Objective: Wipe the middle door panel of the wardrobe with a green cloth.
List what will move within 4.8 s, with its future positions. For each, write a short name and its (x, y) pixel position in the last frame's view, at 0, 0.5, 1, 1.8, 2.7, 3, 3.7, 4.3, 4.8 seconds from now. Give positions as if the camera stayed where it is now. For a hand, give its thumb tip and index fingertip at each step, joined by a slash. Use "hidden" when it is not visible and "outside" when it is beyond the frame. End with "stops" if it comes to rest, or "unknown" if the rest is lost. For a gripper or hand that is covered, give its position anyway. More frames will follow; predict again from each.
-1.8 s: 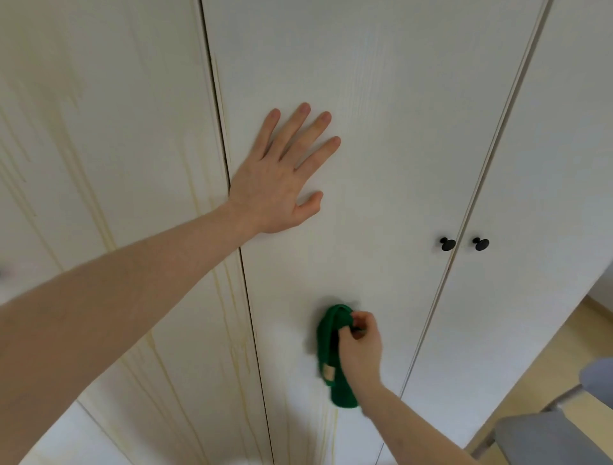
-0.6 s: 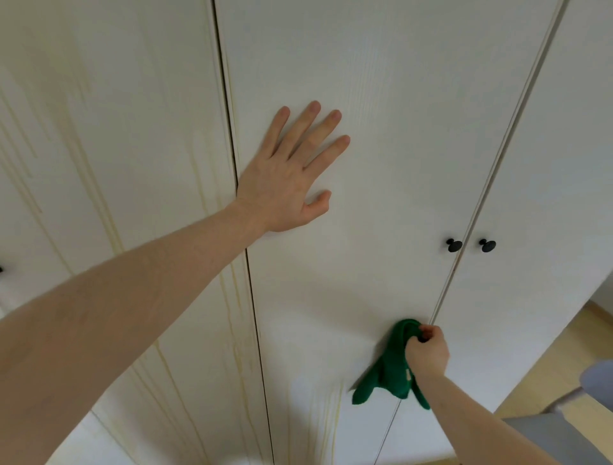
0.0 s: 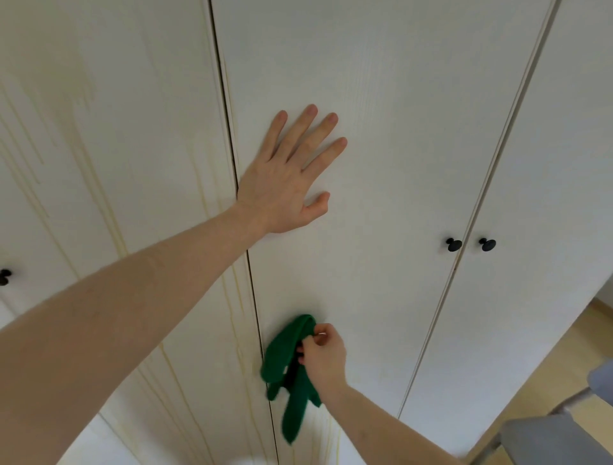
green cloth: (288, 369) (275, 383) (386, 369) (295, 369) (320, 388) (349, 382) (385, 366) (289, 375) (403, 371)
left hand: (326, 187)/(338, 130) (325, 186)/(337, 130) (326, 188)/(338, 130) (320, 252)/(347, 220) (336, 296)/(343, 268) (301, 297)/(303, 261) (275, 308)/(295, 261) (269, 311)/(293, 258) (267, 312)/(291, 262)
right hand: (310, 343)/(307, 336) (306, 356)/(299, 349) (405, 353)/(406, 346) (316, 353)/(315, 348) (324, 351)/(327, 354) (375, 338)/(378, 345) (390, 321)/(402, 310) (282, 351)/(275, 337) (410, 339)/(410, 327)

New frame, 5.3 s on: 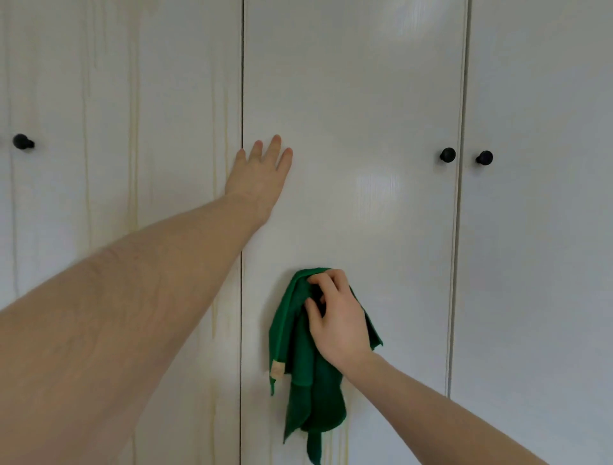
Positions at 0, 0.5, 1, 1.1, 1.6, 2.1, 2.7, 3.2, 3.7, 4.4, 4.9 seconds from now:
green cloth: (308, 357) (293, 379) (429, 380) (438, 379) (280, 389) (314, 414) (433, 384) (318, 410) (282, 436) (401, 442) (254, 428)
left hand: (253, 212)/(282, 144) (253, 215)/(282, 145) (263, 239)/(277, 155) (263, 246)/(277, 162) (259, 247)/(276, 163) (259, 247)/(275, 164) (258, 243)/(275, 163) (256, 238)/(275, 164) (255, 241)/(275, 165) (262, 260)/(273, 183) (259, 267)/(272, 190)
right hand: (310, 297)/(310, 283) (296, 333)/(292, 316) (448, 324)/(440, 303) (451, 319)/(442, 298) (287, 336)/(273, 308) (337, 396)/(311, 351) (436, 327)/(423, 289) (304, 351)/(309, 309) (294, 394)/(294, 346) (389, 364)/(399, 331) (294, 345)/(280, 354)

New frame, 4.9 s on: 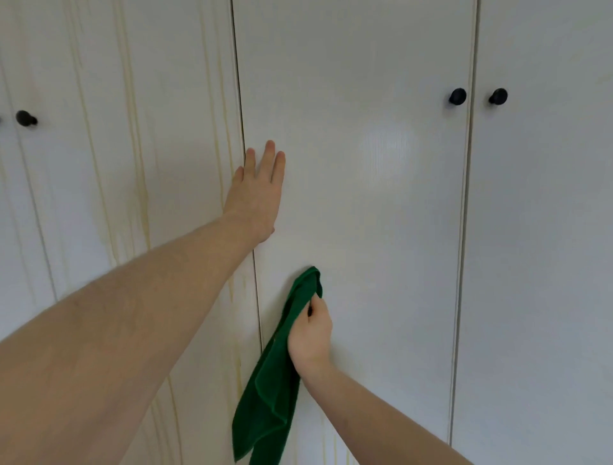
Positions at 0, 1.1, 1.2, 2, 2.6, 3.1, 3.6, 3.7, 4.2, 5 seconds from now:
green cloth: (276, 372) (415, 386) (401, 372) (293, 412) (397, 424) (332, 430) (296, 410) (300, 415) (398, 446) (328, 416)
left hand: (268, 228)/(275, 150) (262, 222)/(273, 151) (263, 222)/(273, 150) (261, 223)/(273, 152) (294, 330)/(314, 293) (272, 425)/(281, 386) (257, 429)/(267, 390) (262, 428)/(272, 389) (293, 437)/(309, 398) outside
right hand: (308, 299)/(295, 308) (425, 343)/(419, 334) (396, 334)/(390, 322) (299, 375)/(296, 358) (399, 384)/(401, 383) (335, 411)/(341, 391) (280, 415)/(275, 401) (289, 419)/(284, 406) (417, 429)/(417, 417) (325, 404)/(328, 381)

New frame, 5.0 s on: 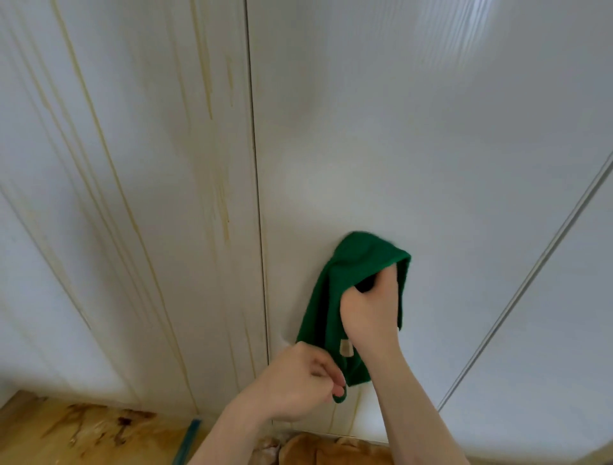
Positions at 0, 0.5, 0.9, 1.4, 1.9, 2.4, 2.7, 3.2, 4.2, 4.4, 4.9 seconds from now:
green cloth: (343, 295) (305, 280) (281, 290) (369, 308) (363, 307) (303, 309) (351, 331) (468, 379) (279, 342) (280, 347) (410, 389)
left hand: (324, 381)/(346, 386) (303, 310)/(284, 279) (300, 289)/(274, 260) (379, 317)/(380, 290) (335, 323)/(356, 294) (232, 316)/(250, 316) (253, 312)/(272, 314) (277, 310)/(275, 282) (237, 303)/(235, 271) (244, 303)/(240, 272) (262, 304)/(249, 272)
right hand: (342, 280)/(352, 253) (314, 273)/(313, 263) (361, 335)/(356, 342) (422, 376)/(410, 371) (353, 326)/(377, 297) (284, 311)/(290, 283) (372, 330)/(368, 308) (498, 382)/(496, 369) (278, 339)/(281, 326) (289, 347)/(290, 329) (426, 379)/(432, 359)

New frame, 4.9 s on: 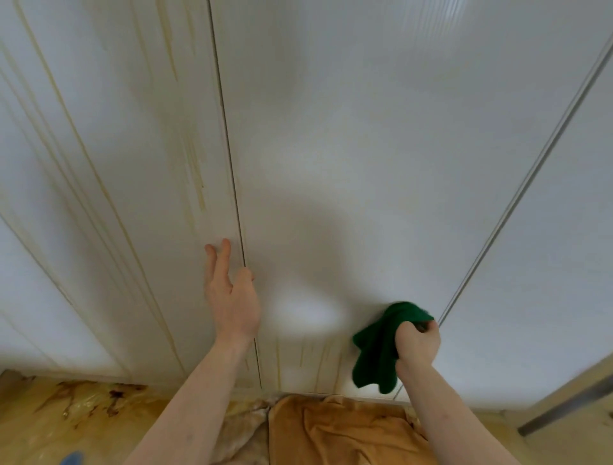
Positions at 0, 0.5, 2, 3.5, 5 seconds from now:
green cloth: (386, 343) (341, 298) (306, 245) (404, 360) (377, 367)
left hand: (240, 267)/(227, 237) (236, 268)/(226, 236) (218, 275)/(211, 238) (267, 290)/(278, 285) (267, 284)/(277, 277)
right hand: (401, 333)/(407, 315) (359, 283)/(359, 272) (288, 251)/(310, 212) (422, 336)/(433, 336) (399, 349)/(396, 355)

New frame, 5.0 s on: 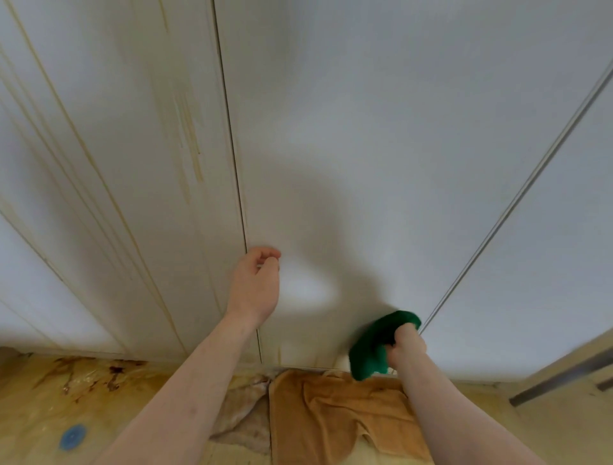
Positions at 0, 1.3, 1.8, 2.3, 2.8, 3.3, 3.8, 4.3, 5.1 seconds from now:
green cloth: (378, 342) (259, 341) (375, 348) (359, 346) (261, 353) (302, 359) (375, 363) (311, 365) (327, 356)
left hand: (269, 259)/(280, 251) (248, 258)/(259, 248) (281, 257)/(291, 249) (277, 274)/(286, 255) (263, 267)/(275, 248) (272, 267)/(282, 252) (278, 273)/(282, 254) (277, 271)/(281, 250) (282, 266)/(284, 253)
right hand: (401, 325)/(397, 331) (281, 325)/(278, 333) (389, 336)/(394, 341) (369, 337)/(369, 339) (274, 342)/(271, 345) (333, 346)/(328, 347) (394, 353)/(406, 357) (312, 359)/(310, 359) (357, 341)/(350, 349)

